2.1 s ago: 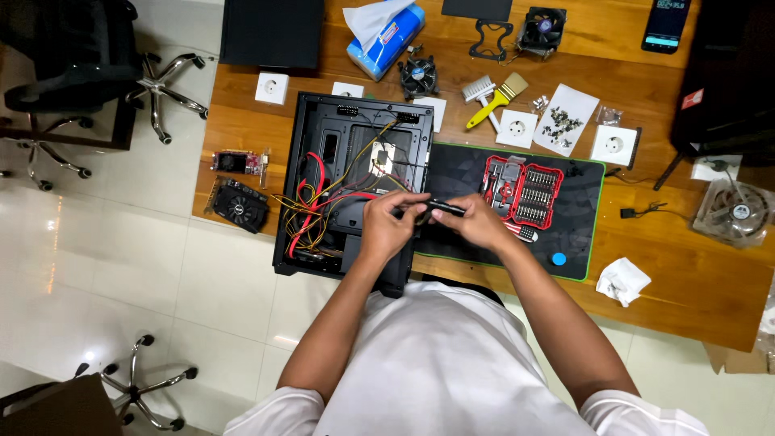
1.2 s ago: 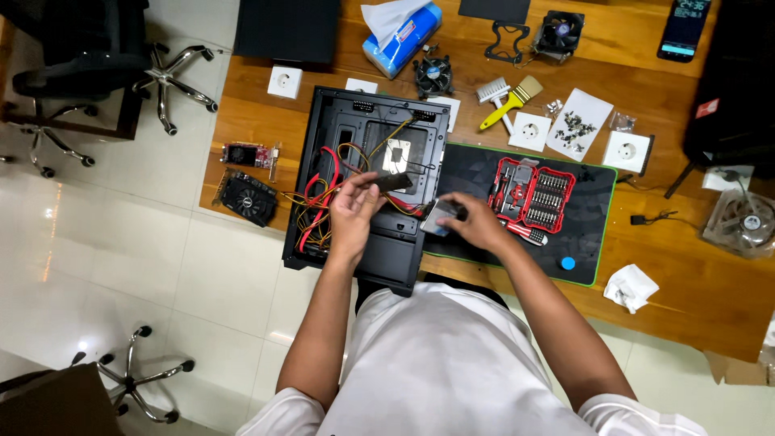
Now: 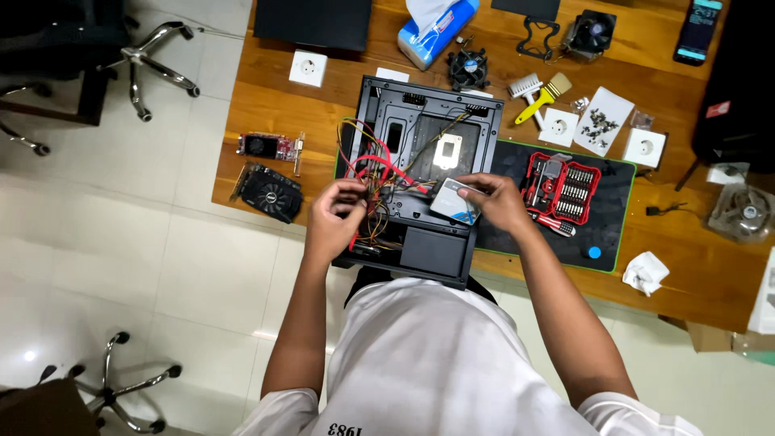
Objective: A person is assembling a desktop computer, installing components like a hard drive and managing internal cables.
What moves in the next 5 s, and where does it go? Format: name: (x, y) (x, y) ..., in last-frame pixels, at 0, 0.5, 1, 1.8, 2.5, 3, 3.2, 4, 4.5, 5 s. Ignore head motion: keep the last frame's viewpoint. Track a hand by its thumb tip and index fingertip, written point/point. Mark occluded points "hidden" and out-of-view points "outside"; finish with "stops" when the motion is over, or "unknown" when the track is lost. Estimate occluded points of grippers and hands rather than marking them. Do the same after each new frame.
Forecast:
silver and blue SSD: (455, 201) (435, 195) (431, 197) (425, 199) (429, 201) stops
yellow, red and black power cable bundle: (377, 200) (327, 195) (324, 188) (330, 157) (330, 157) (330, 157) (330, 157) (330, 157) (313, 197) (330, 210)
red SATA cable: (378, 162) (355, 160) (333, 168) stops
left hand: (363, 205)/(365, 189) (329, 181)/(339, 174) (387, 208)/(407, 187) (410, 219)/(418, 180) (408, 217)/(415, 188) (410, 218)/(416, 194) (411, 216)/(417, 194) (375, 194)/(362, 162) (345, 205)/(341, 188) (401, 261)/(406, 259)
right hand: (459, 192)/(456, 177) (436, 187)/(434, 173) (433, 190)/(427, 177) (428, 196)/(427, 185) (439, 223)/(441, 185) (452, 222)/(445, 191) (449, 222)/(446, 192) (431, 205)/(428, 199) (406, 208)/(400, 203) (402, 237)/(403, 219)

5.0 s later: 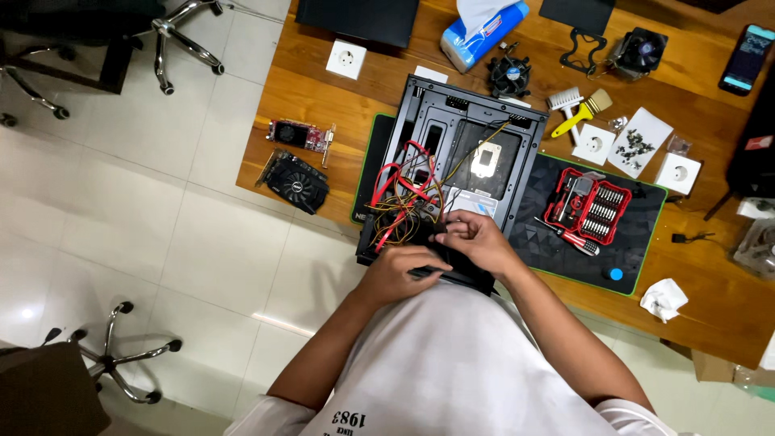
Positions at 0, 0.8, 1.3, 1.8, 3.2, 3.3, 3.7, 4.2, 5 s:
yellow, red and black power cable bundle: (402, 218) (417, 212) (408, 215) (409, 220) (413, 216) (412, 217) (414, 220) (412, 219) (397, 216)
left hand: (444, 269)/(450, 268) (426, 244)/(426, 236) (424, 238)/(426, 239) (425, 249)/(427, 246) (398, 238)/(397, 223) (398, 237)/(389, 217) (392, 238)/(393, 229) (380, 212)/(360, 199) (343, 194)/(345, 182)
right hand: (438, 242)/(440, 225) (418, 248)/(418, 242) (424, 245)/(422, 238) (431, 248)/(435, 243) (428, 247)/(433, 243) (429, 246)/(434, 243) (439, 238)/(439, 228) (471, 206)/(472, 208) (491, 196)/(494, 208)

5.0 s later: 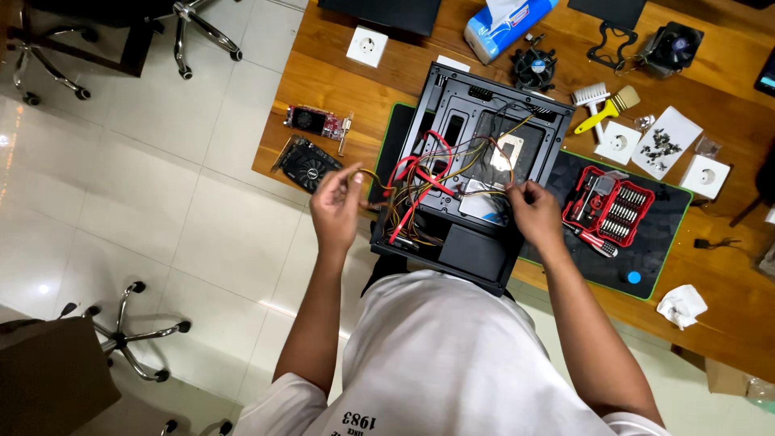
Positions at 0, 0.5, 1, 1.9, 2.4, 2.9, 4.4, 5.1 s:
yellow, red and black power cable bundle: (418, 200) (417, 199) (414, 208) (440, 224) (440, 226) (429, 223) (424, 217) (422, 218)
left hand: (360, 178)/(362, 167) (365, 209)/(371, 197) (416, 223)/(418, 216) (430, 244)/(438, 236) (447, 255)/(456, 235) (423, 237)/(417, 240) (421, 233)/(422, 226) (423, 238)/(422, 239)
right hand: (508, 190)/(511, 202) (509, 186)/(517, 192) (465, 224)/(466, 201) (459, 236)/(461, 226) (468, 238)/(476, 232) (453, 256)/(451, 240) (434, 234)/(435, 231) (434, 246)/(437, 244)

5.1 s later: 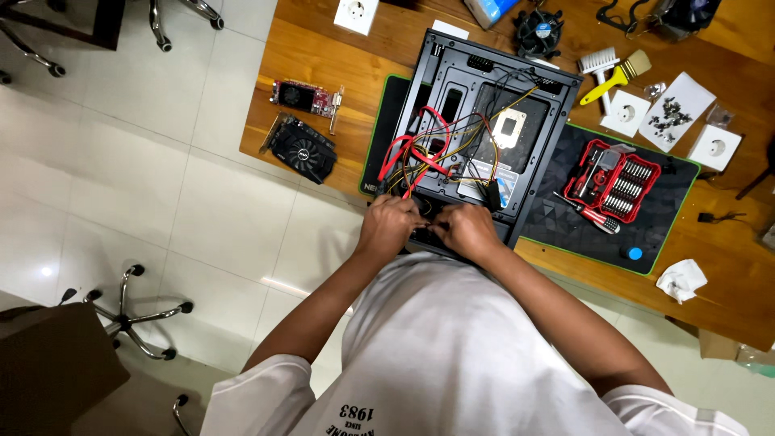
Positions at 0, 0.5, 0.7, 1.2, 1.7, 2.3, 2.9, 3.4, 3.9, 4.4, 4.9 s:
red SATA cable: (415, 180) (415, 180) (415, 180) (415, 180) (415, 180) (398, 200) (392, 200) (402, 193) (386, 175) (381, 175) (387, 215)
red SATA cable: (406, 142) (406, 142) (406, 142) (406, 142) (406, 142) (393, 156) (390, 162) (404, 153) stops
left hand: (420, 221)/(420, 222) (415, 218)/(419, 210) (415, 217)/(414, 201) (425, 220)/(423, 223) (392, 181)/(368, 163) (367, 179)/(380, 175) (370, 191)/(370, 181) (402, 207)/(396, 202) (387, 206)/(380, 199) (379, 205)/(381, 188) (386, 201)/(382, 187)
right hand: (433, 229)/(435, 227) (433, 240)/(433, 238) (433, 241)/(433, 239) (429, 227)/(426, 220) (428, 220)/(426, 213) (433, 195)/(439, 156) (435, 184)/(431, 150) (436, 176)/(426, 166) (424, 177)/(422, 158) (436, 174)/(432, 159) (444, 192)/(432, 190)

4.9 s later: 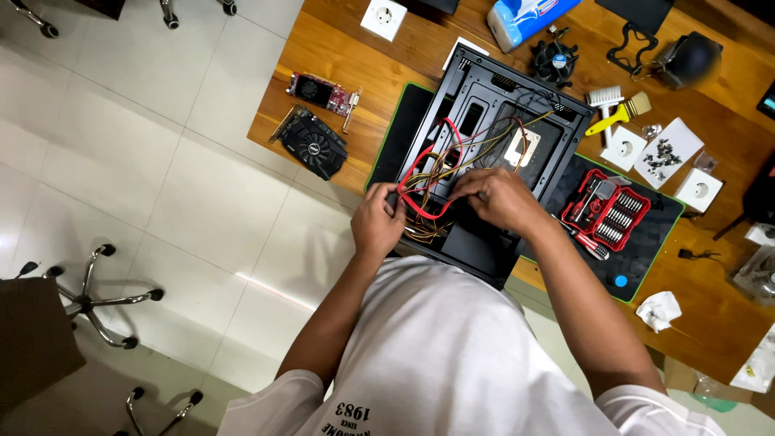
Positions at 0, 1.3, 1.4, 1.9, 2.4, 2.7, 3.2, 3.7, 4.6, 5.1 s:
yellow, red and black power cable bundle: (426, 206) (426, 206) (426, 206) (428, 192) (426, 189) (420, 193) (418, 194) (418, 195) (419, 206) (419, 206)
red SATA cable: (427, 214) (427, 192) (428, 191) (424, 190) (411, 194) (410, 201) (411, 204) (413, 207) (415, 208) (418, 212)
left hand: (402, 205)/(399, 190) (409, 212)/(409, 203) (407, 209)/(408, 202) (412, 203)/(413, 195) (402, 206)/(408, 195) (397, 221)/(400, 219) (397, 224)/(399, 226) (398, 227)/(400, 226) (396, 237)/(403, 224) (395, 230)/(398, 229)
right hand: (464, 201)/(452, 199) (457, 184)/(450, 177) (453, 187)/(448, 182) (410, 231)/(406, 224) (395, 229)/(396, 224) (398, 231)/(399, 232) (403, 236)/(406, 238) (405, 236)/(407, 239) stops

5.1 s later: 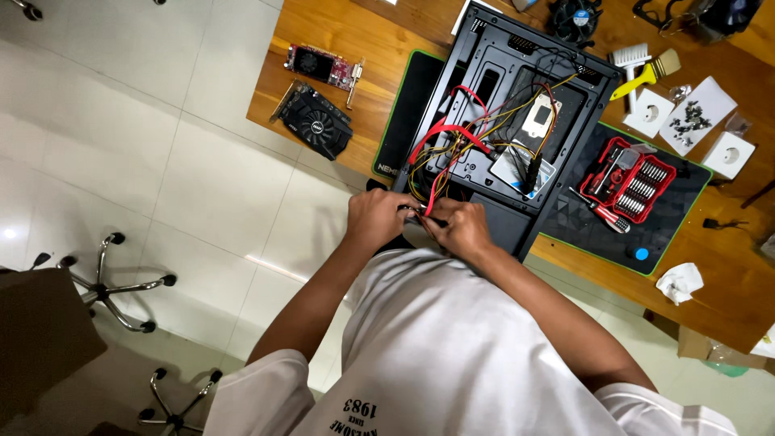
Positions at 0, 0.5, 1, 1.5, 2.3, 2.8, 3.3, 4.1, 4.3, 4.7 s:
red SATA cable: (434, 191) (433, 193) (431, 191) (443, 191) (445, 187) (445, 185) (482, 111) (485, 83) (471, 74) (459, 101)
left hand: (409, 211)/(412, 210) (411, 210)/(414, 209) (412, 211)/(413, 210) (413, 211)/(413, 211) (428, 185)/(434, 181) (465, 133)/(466, 130) (468, 131)/(476, 132) (478, 129)/(464, 123) (478, 95)/(458, 92) (459, 108)/(463, 139)
right hand: (422, 222)/(425, 220) (424, 224)/(427, 223) (425, 221)/(427, 220) (429, 221)/(436, 221) (461, 182)/(462, 179) (479, 101)/(490, 104) (485, 60)/(495, 47) (499, 38)/(510, 23) (488, 40)/(496, 18) (485, 55)/(491, 29)

